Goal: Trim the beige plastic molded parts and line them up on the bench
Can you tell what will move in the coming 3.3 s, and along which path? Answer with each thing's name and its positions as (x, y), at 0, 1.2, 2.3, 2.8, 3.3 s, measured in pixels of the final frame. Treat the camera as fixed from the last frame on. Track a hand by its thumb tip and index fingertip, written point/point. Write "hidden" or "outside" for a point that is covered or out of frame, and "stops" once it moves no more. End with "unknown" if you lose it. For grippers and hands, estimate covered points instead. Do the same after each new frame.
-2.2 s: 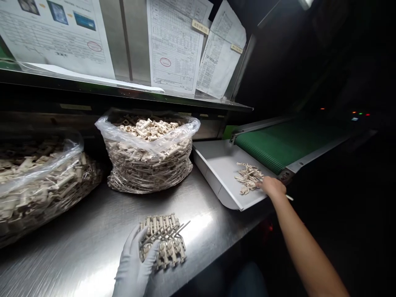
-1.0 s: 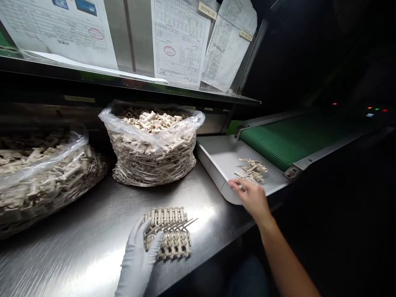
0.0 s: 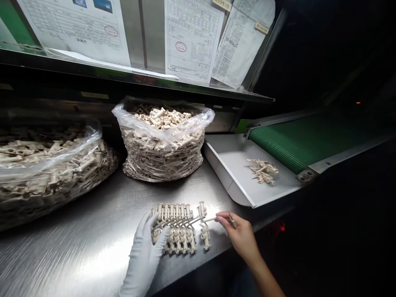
slim metal trimming tool: (232, 221) (266, 160) (352, 232) (389, 278) outside
beige molded sprue with parts: (204, 224) (187, 219) stops
beige molded sprue with parts: hidden (258, 171) (310, 193) (342, 231) outside
left hand: (165, 226)/(159, 212) (157, 222)/(151, 215) (241, 276)/(242, 258) unknown
right hand: (218, 215)/(216, 218) (263, 164)/(266, 161) (335, 203)/(333, 202) outside/(395, 252) outside

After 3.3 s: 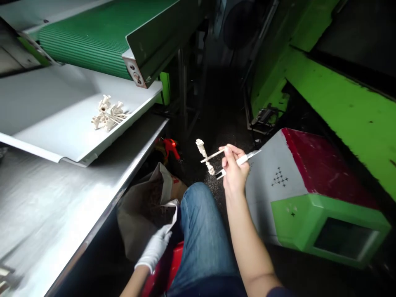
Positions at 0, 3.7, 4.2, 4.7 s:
slim metal trimming tool: (240, 162) outside stops
white scrap sack: (148, 210) hidden (68, 283) hidden
beige molded sprue with parts: (205, 158) hidden (99, 204) (7, 223)

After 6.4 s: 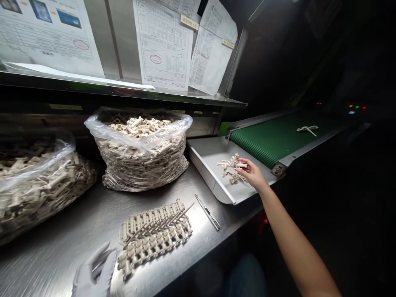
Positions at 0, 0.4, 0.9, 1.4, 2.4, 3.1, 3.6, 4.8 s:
beige molded sprue with parts: (233, 167) (230, 175) (235, 175) (206, 203) (182, 218) (182, 218) hidden hidden
beige molded sprue with parts: hidden hidden hidden hidden (224, 178) (199, 206) (187, 216) (187, 216)
left hand: (115, 248)/(106, 245) (117, 245)/(107, 243) (119, 245)/(107, 241) (124, 230)/(111, 224) (110, 241)/(103, 238) (112, 240)/(106, 238) (114, 238)/(107, 237) (116, 239)/(110, 237)
right hand: (235, 166)/(235, 161) (235, 173)/(234, 170) (245, 170)/(244, 167) (213, 219)/(208, 220) (212, 173)/(213, 170) (202, 212)/(197, 204) (223, 186)/(223, 182) (253, 184)/(255, 181)

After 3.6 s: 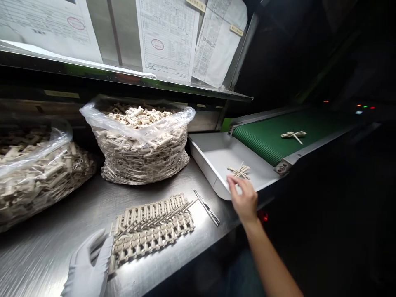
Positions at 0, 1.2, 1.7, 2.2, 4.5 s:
beige molded sprue with parts: (239, 172) (244, 170) (184, 255) (79, 249) (104, 249)
right hand: (225, 183)/(225, 178) (257, 181)/(258, 179) (205, 237)/(199, 234) (231, 171)/(233, 170) (243, 163)/(244, 163)

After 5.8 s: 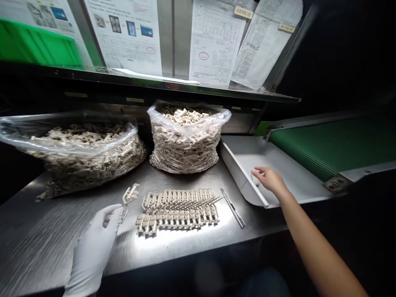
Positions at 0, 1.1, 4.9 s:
slim metal trimming tool: (233, 208) (233, 208) (283, 287)
beige molded sprue with parts: (126, 206) (138, 216) (129, 211)
beige molded sprue with parts: hidden (228, 202) (216, 199)
left hand: (121, 210)/(121, 210) (139, 210)/(138, 211) unknown
right hand: (252, 167)/(254, 166) (242, 201)/(240, 201) (273, 278)/(277, 279)

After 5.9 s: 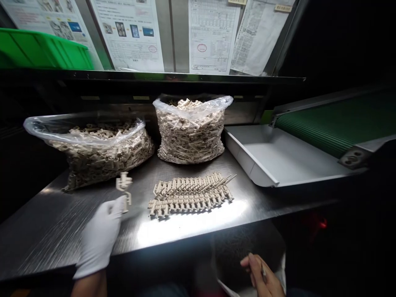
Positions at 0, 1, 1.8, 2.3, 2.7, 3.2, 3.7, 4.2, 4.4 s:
slim metal trimming tool: (263, 272) (281, 265) hidden hidden (256, 253) hidden hidden hidden hidden
beige molded sprue with parts: (125, 195) (250, 258) (233, 264) (274, 252) hidden hidden hidden hidden hidden
small beige tubular plastic parts: hidden (237, 265) (247, 281) (223, 253) (233, 250) (242, 252) (242, 252) (247, 255) (249, 256)
left hand: (124, 200)/(123, 209) (238, 245)/(238, 261) (249, 259)/(247, 272) (224, 236)/(226, 251) (231, 236)/(234, 239) (243, 250)/(246, 250) (244, 253)/(246, 251) (250, 251)/(249, 272) (247, 252)/(248, 283)
right hand: (250, 256)/(241, 264) (264, 248)/(263, 267) (248, 257)/(246, 270) (286, 255)/(289, 258) (260, 257)/(251, 248) (251, 269)/(243, 230) (250, 265)/(245, 229) (259, 259)/(251, 228) (255, 261)/(248, 231)

